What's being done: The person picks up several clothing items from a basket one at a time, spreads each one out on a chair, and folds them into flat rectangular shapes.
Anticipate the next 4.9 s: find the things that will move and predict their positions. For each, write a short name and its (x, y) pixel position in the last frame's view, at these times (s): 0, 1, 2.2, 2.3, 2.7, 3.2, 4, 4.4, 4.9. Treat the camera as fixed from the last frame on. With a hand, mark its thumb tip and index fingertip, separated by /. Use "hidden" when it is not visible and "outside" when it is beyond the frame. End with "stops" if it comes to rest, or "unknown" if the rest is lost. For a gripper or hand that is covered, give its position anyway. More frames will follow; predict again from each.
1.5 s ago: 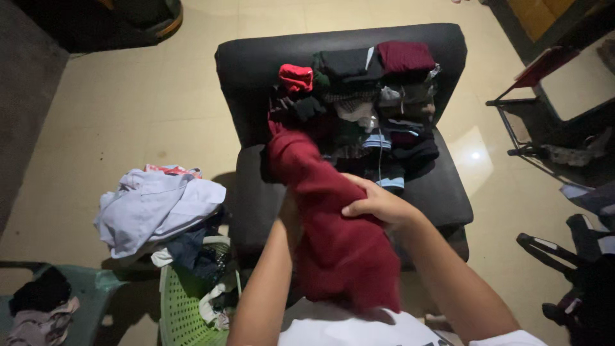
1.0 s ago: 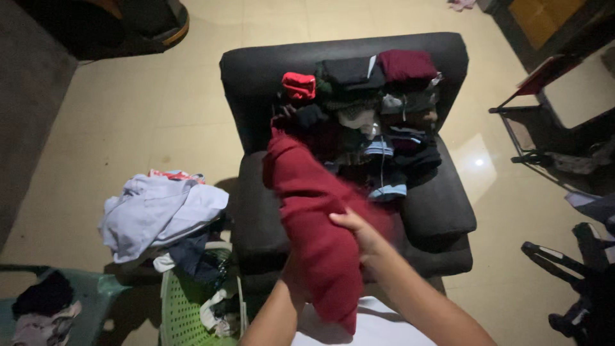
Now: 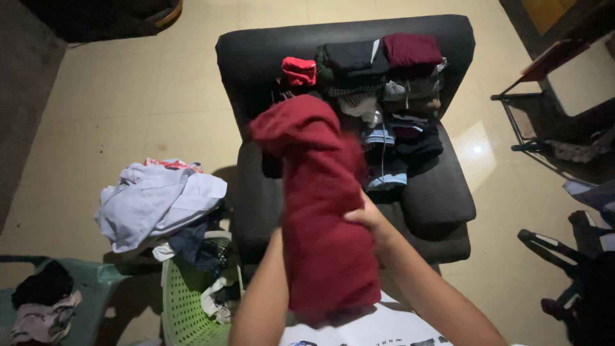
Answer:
dark red garment: (325, 211) (322, 237) (349, 212) (348, 209) (352, 204) stops
white collared shirt: (159, 204) (159, 204) (159, 204) (159, 204) (159, 204) (159, 204) (159, 204) (108, 204) (199, 201)
left hand: (300, 177)/(318, 170) (278, 233)/(305, 225) (309, 218)/(316, 226) (309, 218)/(315, 226) (266, 219)/(274, 214) (188, 264)/(197, 255) (195, 267)/(207, 257) (188, 269)/(201, 258) (248, 216)/(252, 210)
right hand: (349, 217)/(340, 179) (367, 241)/(355, 234) (374, 192)/(363, 199) (372, 192)/(361, 198) (306, 193)/(300, 194) (209, 218)/(210, 217) (191, 228)/(164, 211) (200, 214)/(194, 208) (293, 238)/(289, 226)

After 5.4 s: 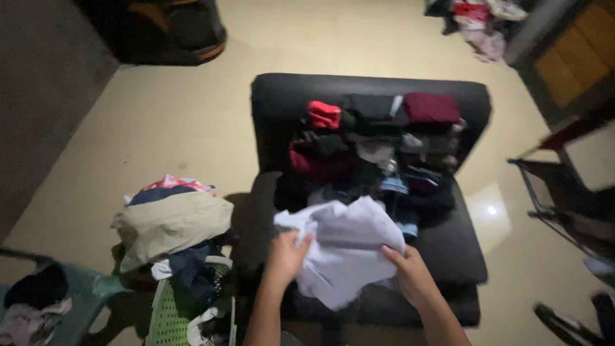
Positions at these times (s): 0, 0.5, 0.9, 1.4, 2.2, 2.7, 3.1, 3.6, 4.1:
white collared shirt: (341, 248) (337, 269) (387, 252) (397, 276) (379, 288) (379, 273) (383, 248) (349, 223) (369, 196)
left hand: (310, 238)/(305, 249) (371, 266)/(375, 269) (366, 325)/(382, 300) (297, 205)/(301, 205) (325, 220)/(332, 226) (303, 175)/(318, 185) (357, 177)/(374, 149) (253, 197)/(265, 188) (314, 193)/(308, 165)
right hand: (387, 248)/(377, 246) (370, 279)/(347, 267) (395, 251)/(374, 233) (388, 271)/(370, 252) (389, 293)/(374, 268) (386, 279)/(375, 252) (391, 236)/(382, 209) (353, 189)/(351, 164) (328, 211)/(325, 182)

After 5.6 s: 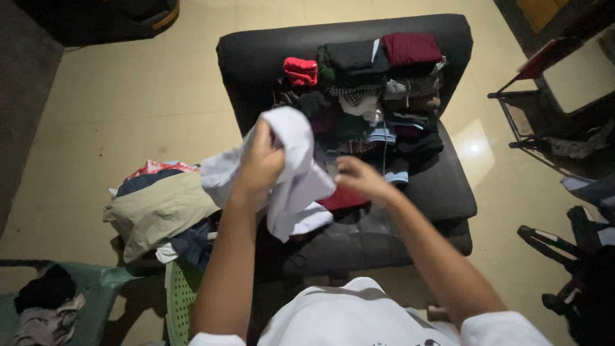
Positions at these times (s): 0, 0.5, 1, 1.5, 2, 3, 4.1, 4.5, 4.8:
white collared shirt: (279, 173) (282, 187) (355, 171) (304, 200) (329, 159) (333, 190) (327, 186) (341, 198) (369, 213)
left hand: (295, 144)/(290, 114) (166, 204)/(142, 180) (315, 149)/(316, 138) (290, 180)/(283, 150) (259, 165)/(255, 157) (246, 166)/(251, 151) (294, 175)/(301, 161) (291, 190)/(311, 185) (332, 153)/(332, 140)
right hand: (335, 178)/(331, 161) (354, 134)/(346, 125) (385, 150)/(370, 96) (349, 181)/(345, 168) (435, 131)/(447, 117) (420, 165)/(413, 154) (383, 137)/(375, 113) (381, 146)/(367, 136) (375, 148)/(361, 151)

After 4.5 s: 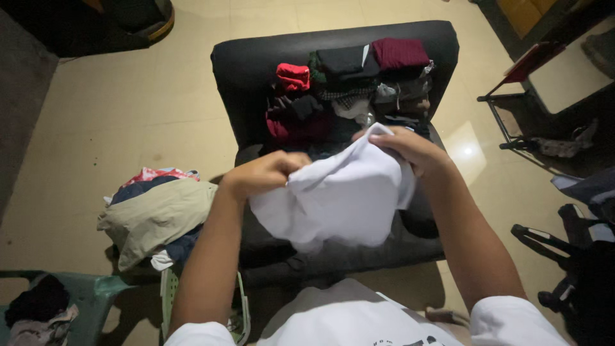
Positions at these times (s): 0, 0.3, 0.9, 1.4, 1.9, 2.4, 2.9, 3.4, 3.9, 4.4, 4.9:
white collared shirt: (336, 197) (363, 211) (348, 192) (334, 211) (337, 205) (332, 199) (329, 207) (352, 212) (324, 168) (343, 237) (341, 245)
left hand: (288, 189)/(307, 184) (327, 153)/(328, 141) (334, 179)/(340, 170) (321, 162)/(314, 143) (319, 188)/(335, 183) (313, 178)/(324, 170) (326, 185)/(345, 184) (307, 177)/(329, 172) (305, 175)/(301, 160) (313, 238)/(302, 223) (314, 228)/(325, 227)
right hand: (375, 146)/(362, 137) (369, 148)/(356, 151) (373, 144)/(392, 112) (348, 189)/(340, 181) (338, 186)/(323, 191) (349, 195)/(345, 183) (346, 192)/(354, 169) (354, 196)/(343, 197) (365, 196)/(343, 196) (359, 225)/(354, 216) (353, 216)/(351, 218)

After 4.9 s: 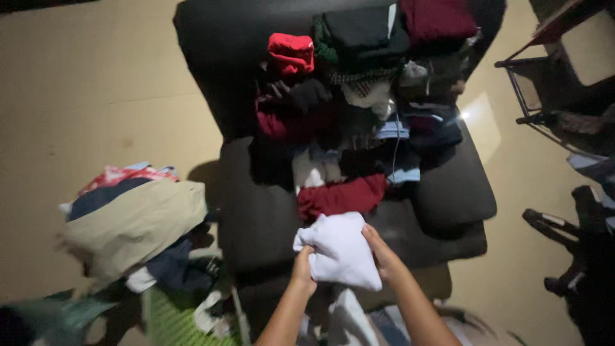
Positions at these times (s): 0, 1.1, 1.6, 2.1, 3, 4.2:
white collared shirt: (338, 250) (340, 201) (340, 189) stops
beige shorts: (135, 223) (135, 223) (135, 223) (109, 253) (200, 293) (418, 323)
left hand: (310, 245)/(322, 241) (295, 217)/(283, 206) (182, 294)/(170, 295) (181, 302)/(176, 303) (244, 307)/(262, 265) (358, 274)/(356, 257)
right hand: (360, 233)/(354, 230) (295, 209)/(295, 185) (200, 248)/(207, 246) (181, 222)/(186, 225) (298, 264)/(293, 214) (437, 287)/(466, 292)

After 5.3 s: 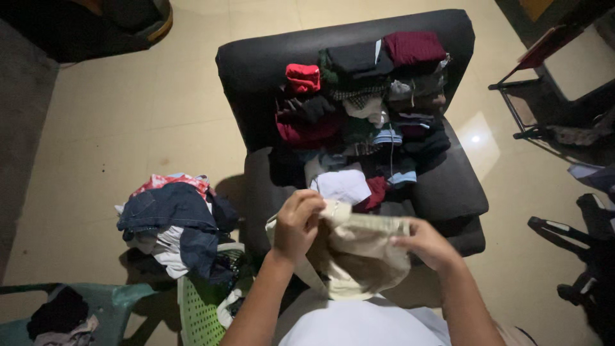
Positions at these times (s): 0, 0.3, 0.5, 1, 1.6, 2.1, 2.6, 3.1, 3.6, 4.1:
beige shorts: (348, 248) (362, 234) (370, 243) (359, 259) (360, 260) (362, 251) (373, 206) (357, 156) (348, 155) (383, 225)
left hand: (317, 209)/(321, 208) (345, 218)/(351, 214) (351, 218)/(349, 220) (347, 227)/(344, 222) (353, 230)/(346, 223) (337, 223)/(340, 212) (323, 199)/(333, 197) (272, 149)/(262, 143) (254, 127)/(247, 124) (197, 105)/(180, 61)
right hand: (388, 246)/(385, 237) (383, 202)/(373, 187) (379, 209)/(373, 203) (373, 235)/(346, 208) (369, 228)/(362, 213) (387, 227)/(378, 219) (418, 169)/(405, 166) (458, 142)/(459, 139) (447, 130)/(457, 125) (357, 163)/(367, 134)

